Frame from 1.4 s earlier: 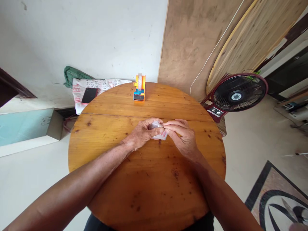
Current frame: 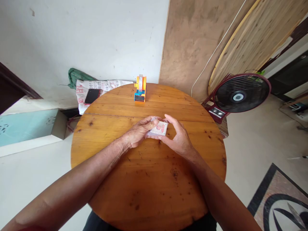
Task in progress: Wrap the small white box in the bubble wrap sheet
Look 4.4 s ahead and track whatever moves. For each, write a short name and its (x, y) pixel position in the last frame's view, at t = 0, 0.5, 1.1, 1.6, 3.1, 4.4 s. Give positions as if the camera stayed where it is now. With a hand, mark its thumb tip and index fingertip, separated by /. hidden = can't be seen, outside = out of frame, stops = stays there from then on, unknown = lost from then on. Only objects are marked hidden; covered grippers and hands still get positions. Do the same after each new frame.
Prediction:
left hand: (159, 120)/(162, 120) (161, 126)/(157, 122) (151, 115)/(148, 114) (158, 123)/(153, 119) (161, 127)/(161, 126) (160, 126)/(158, 125)
right hand: (159, 135)/(164, 116) (158, 137)/(159, 120) stops

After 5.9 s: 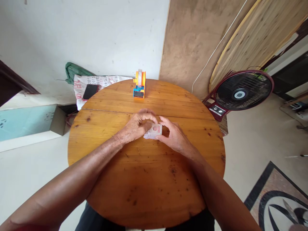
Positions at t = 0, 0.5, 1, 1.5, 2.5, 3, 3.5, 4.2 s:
left hand: (150, 125)/(157, 126) (148, 126)/(159, 128) (148, 123)/(160, 124) (148, 124)/(159, 124) (161, 125)/(158, 116) (154, 115)/(152, 114) (156, 122)/(154, 121) (144, 111)/(142, 111)
right hand: (157, 136)/(157, 117) (157, 136)/(158, 117) (157, 136)/(158, 116) (156, 137)/(158, 116) (156, 136)/(156, 116) (157, 138)/(158, 117) (156, 136)/(156, 118) (177, 115)/(174, 114)

